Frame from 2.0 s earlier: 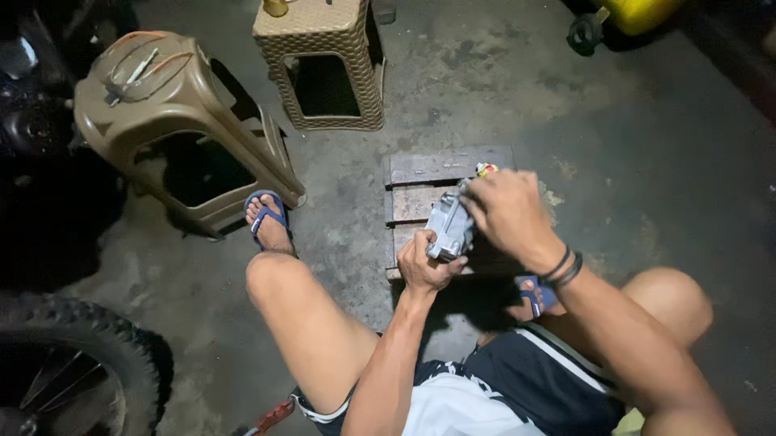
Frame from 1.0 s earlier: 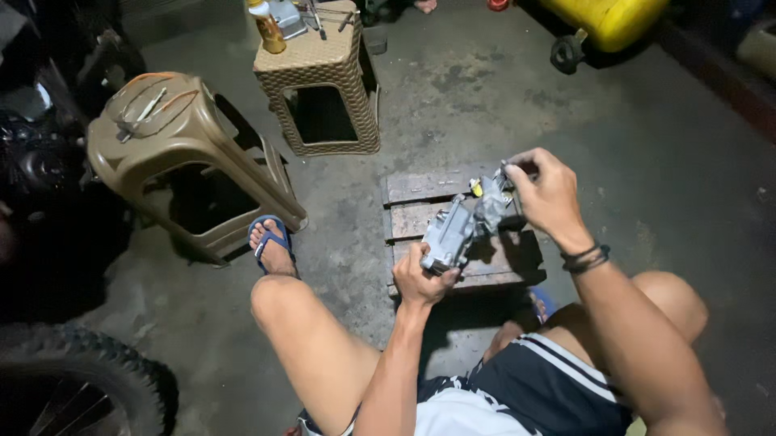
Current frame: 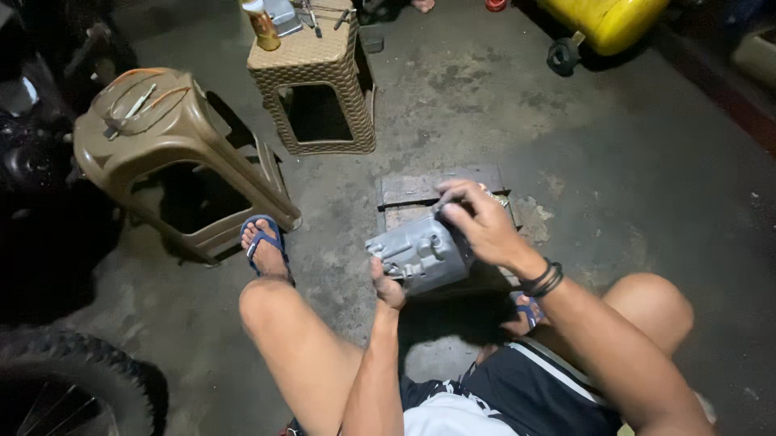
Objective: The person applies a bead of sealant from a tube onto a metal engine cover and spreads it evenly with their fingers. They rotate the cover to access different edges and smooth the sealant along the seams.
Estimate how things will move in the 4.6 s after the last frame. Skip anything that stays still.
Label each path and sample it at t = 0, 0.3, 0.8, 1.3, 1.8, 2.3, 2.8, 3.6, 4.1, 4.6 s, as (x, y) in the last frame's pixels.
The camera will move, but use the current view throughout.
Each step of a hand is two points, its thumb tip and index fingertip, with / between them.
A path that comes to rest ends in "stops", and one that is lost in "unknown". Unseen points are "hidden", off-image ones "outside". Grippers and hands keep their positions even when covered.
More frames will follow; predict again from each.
silver metal engine cover: (420, 253) (422, 256) (420, 254) (416, 251) (415, 251) (420, 248) (413, 237) stops
grey cloth rag: (462, 226) hidden hidden hidden hidden (468, 235) (473, 233) (466, 242) stops
left hand: (378, 251)/(388, 244) (375, 255)/(386, 245) (375, 252)/(384, 242) (365, 248)/(374, 237) (368, 247)/(382, 233) (384, 244)/(379, 239) (375, 246)/(396, 235) (379, 243)/(399, 231) (381, 239)/(403, 231) (381, 241)/(401, 249)
right hand: (446, 206)/(442, 201) (438, 213)/(437, 211) (449, 210)/(447, 212) (445, 214)/(446, 211) (445, 207)/(450, 206) (464, 188)/(468, 192) (476, 190)/(478, 188) (481, 208)/(465, 194) (481, 206)/(485, 197) (478, 198)/(467, 186)

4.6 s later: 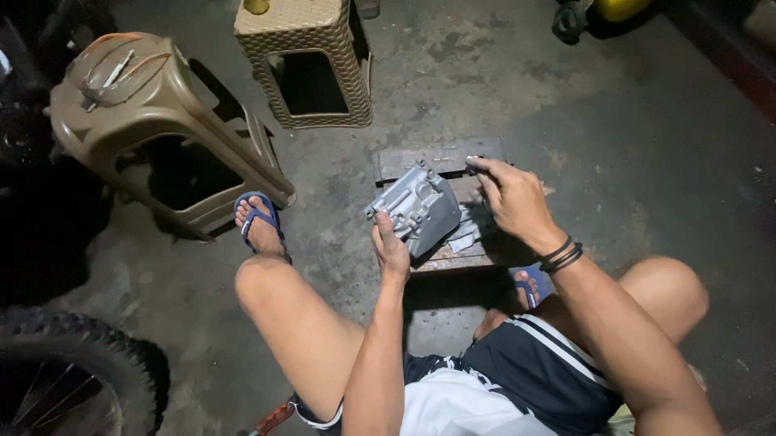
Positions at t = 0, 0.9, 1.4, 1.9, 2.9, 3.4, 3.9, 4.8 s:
silver metal engine cover: (415, 210) (410, 207) (407, 204) (412, 209) (418, 218) (435, 221) (414, 216) (413, 206)
grey cloth rag: (472, 223) (453, 215) (433, 224) (444, 225) (449, 223) (451, 225) (453, 228) (464, 220)
left hand: (380, 220)/(401, 228) (372, 193)/(389, 192) (372, 201)/(386, 204) (381, 223)/(398, 224) (413, 236)/(414, 246) (447, 262)/(420, 240) (408, 232)/(412, 232) (377, 220)/(394, 209)
right hand: (483, 174)/(471, 161) (446, 190)/(443, 175) (428, 225)/(432, 221) (439, 211)/(441, 205) (451, 211)/(446, 204) (440, 216)/(443, 214) (453, 207)/(453, 206) (468, 211)/(477, 195)

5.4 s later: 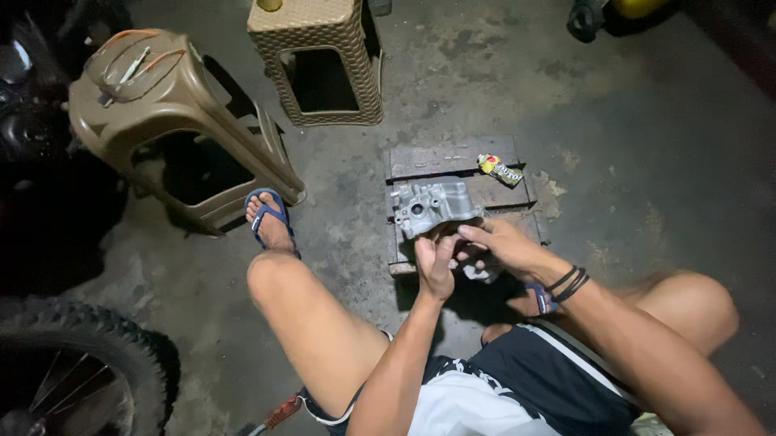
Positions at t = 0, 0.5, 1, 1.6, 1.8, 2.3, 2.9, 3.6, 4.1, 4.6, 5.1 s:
silver metal engine cover: (434, 207) (434, 205) (427, 197) (412, 219) (412, 219) (431, 232) (431, 230) (424, 202) (391, 213) (408, 218) (424, 222)
yellow and black tube: (500, 171) (500, 171) (500, 171) (500, 171) (500, 171) (500, 171) (500, 171) (500, 171) (500, 171) (500, 171) (491, 149)
left hand: (452, 226)/(468, 240) (454, 239)/(446, 225) (412, 230)/(427, 204) (452, 226)/(435, 239) (454, 228)/(437, 241) (502, 265)/(474, 254) (503, 256)/(466, 246) (449, 228)/(445, 243) (362, 230)/(369, 200) (352, 226)/(375, 197) (375, 228)/(391, 210)
right hand: (459, 231)/(459, 237) (455, 210)/(453, 221) (467, 200)/(465, 212) (447, 239)/(447, 251) (458, 210)/(462, 183) (476, 246)/(460, 213) (483, 238)/(481, 213) (459, 242)/(458, 206) (428, 255)/(411, 226) (490, 171)/(512, 149) (496, 158)/(501, 151)

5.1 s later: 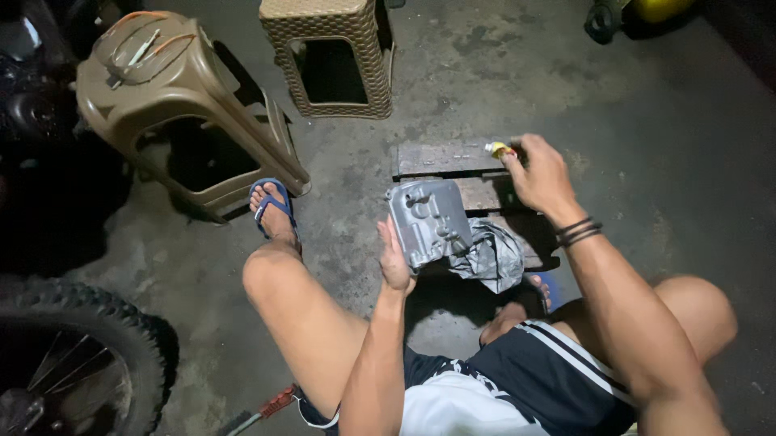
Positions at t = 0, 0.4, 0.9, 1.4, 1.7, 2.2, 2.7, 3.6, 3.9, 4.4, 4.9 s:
yellow and black tube: (503, 151) (489, 178) (449, 180) (437, 191) (436, 193) (436, 194) (437, 194) (442, 193) (442, 192) (434, 211) (426, 218)
left hand: (379, 226)/(395, 208) (391, 225)/(406, 198) (378, 213)/(402, 189) (378, 212)/(401, 191) (379, 214)/(400, 193) (377, 218)/(399, 195) (377, 215)/(399, 191) (381, 219)/(403, 198) stops
right hand: (506, 160)/(511, 153) (481, 195)/(488, 164) (447, 169)/(464, 175) (435, 185)/(447, 185) (436, 188)/(444, 185) (434, 189)/(442, 186) (436, 192)/(446, 193) (435, 187)/(452, 191) (437, 187)/(443, 185) (439, 202)/(457, 211) (439, 212)/(456, 217)

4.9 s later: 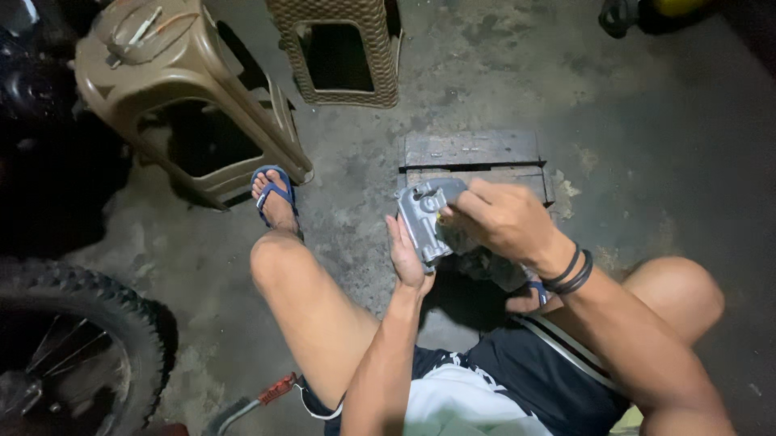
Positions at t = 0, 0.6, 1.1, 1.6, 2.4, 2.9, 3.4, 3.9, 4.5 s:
silver metal engine cover: (434, 220) (434, 219) (431, 221) (441, 221) (441, 219) (440, 221) (439, 220) (442, 223) (451, 225)
yellow and black tube: (444, 217) hidden hidden (504, 176) (479, 223) (468, 184) (462, 177) (508, 177) (505, 184)
left hand: (388, 216)/(410, 191) (387, 216)/(413, 192) (388, 216)/(413, 190) (388, 224)/(411, 199) (390, 218)/(410, 192) (392, 216)/(410, 191) (393, 215)/(410, 190) (385, 214)/(420, 190) (378, 217)/(436, 191)
right hand: (451, 208)/(469, 215) (440, 230)/(457, 235) (435, 207)/(445, 210) (510, 158)/(512, 160) (480, 216)/(489, 217) (467, 173)/(473, 172) (466, 166)/(470, 164) (525, 177)/(529, 171) (526, 180)/(538, 172)

